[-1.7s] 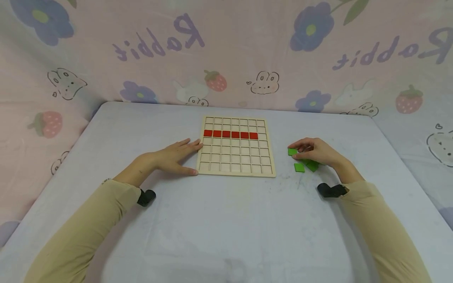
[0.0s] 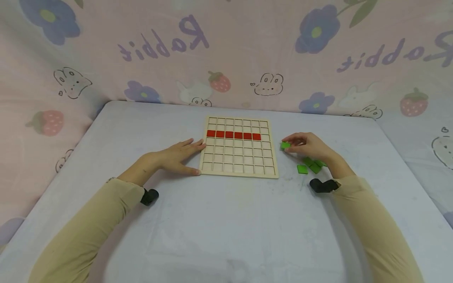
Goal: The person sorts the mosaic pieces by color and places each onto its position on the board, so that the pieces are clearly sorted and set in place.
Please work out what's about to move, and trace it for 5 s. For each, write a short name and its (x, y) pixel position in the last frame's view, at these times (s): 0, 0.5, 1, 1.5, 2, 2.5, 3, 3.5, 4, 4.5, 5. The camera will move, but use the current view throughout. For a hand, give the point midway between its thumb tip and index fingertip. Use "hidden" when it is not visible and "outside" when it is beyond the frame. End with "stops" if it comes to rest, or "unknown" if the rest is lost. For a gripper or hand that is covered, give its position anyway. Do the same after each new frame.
green square mosaic tile: (285, 145) (281, 142) (277, 140) (270, 137) (263, 136) (253, 136) (243, 137) (237, 139) (232, 139) (226, 140) (221, 141)
right hand: (287, 146) (283, 143) (279, 140) (273, 138) (264, 136) (254, 137) (244, 138) (238, 139) (232, 140) (225, 141) (220, 141)

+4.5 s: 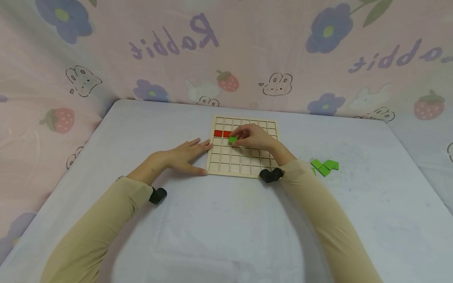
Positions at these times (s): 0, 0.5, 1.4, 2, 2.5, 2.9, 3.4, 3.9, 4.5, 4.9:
green square mosaic tile: (233, 140) (228, 141) (221, 141) stops
right hand: (233, 141) (228, 141) (221, 141) (222, 141) (221, 140) (223, 139) (230, 139) (236, 138) (241, 138) (246, 138)

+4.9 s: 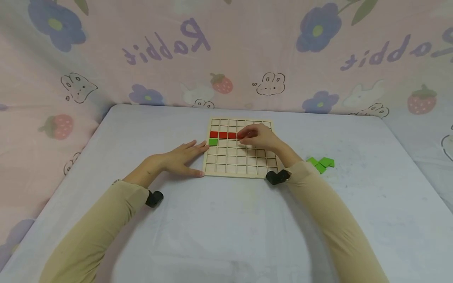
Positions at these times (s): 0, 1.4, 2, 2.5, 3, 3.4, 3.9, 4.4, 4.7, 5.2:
right hand: (241, 139) (260, 139) (271, 141) (277, 144) (283, 148) (287, 152) (294, 157) (300, 162) (305, 166) (308, 170)

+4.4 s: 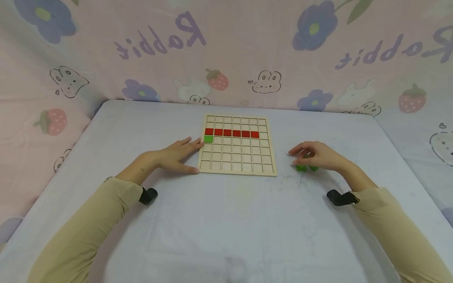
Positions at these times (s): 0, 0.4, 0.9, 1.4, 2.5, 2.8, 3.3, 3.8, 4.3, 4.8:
green square mosaic tile: (301, 167) (301, 167) (301, 166) (300, 166) (290, 159) (285, 157) (275, 151) (265, 145) (255, 142) (244, 141)
right hand: (295, 159) (300, 163) (302, 167) (301, 166) (292, 159) (286, 158) (277, 151) (266, 145) (256, 144) (244, 142)

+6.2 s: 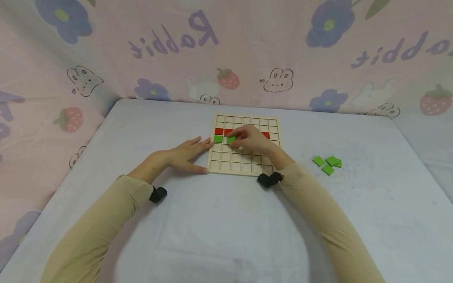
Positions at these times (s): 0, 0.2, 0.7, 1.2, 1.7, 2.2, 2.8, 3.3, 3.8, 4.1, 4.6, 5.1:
right hand: (230, 141) (229, 140) (228, 139) (231, 139) (239, 139) (245, 138) (256, 138) (267, 137) (277, 137) (281, 137) (289, 140) (296, 144)

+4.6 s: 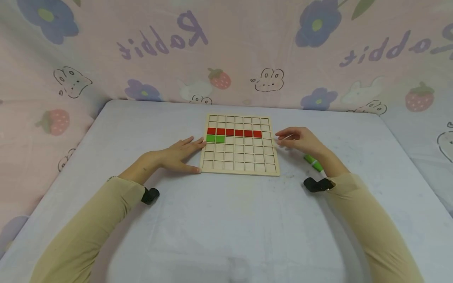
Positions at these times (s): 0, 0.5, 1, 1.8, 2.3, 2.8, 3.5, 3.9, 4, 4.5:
green square mosaic tile: (322, 158) (322, 158) (322, 158) (322, 158) (322, 158) (322, 158) (322, 157) (322, 156) (320, 155) (314, 151)
right hand: (280, 139) (287, 142) (295, 144) (306, 149) (314, 153) (320, 156) (325, 158) (323, 157) (322, 156) (315, 152)

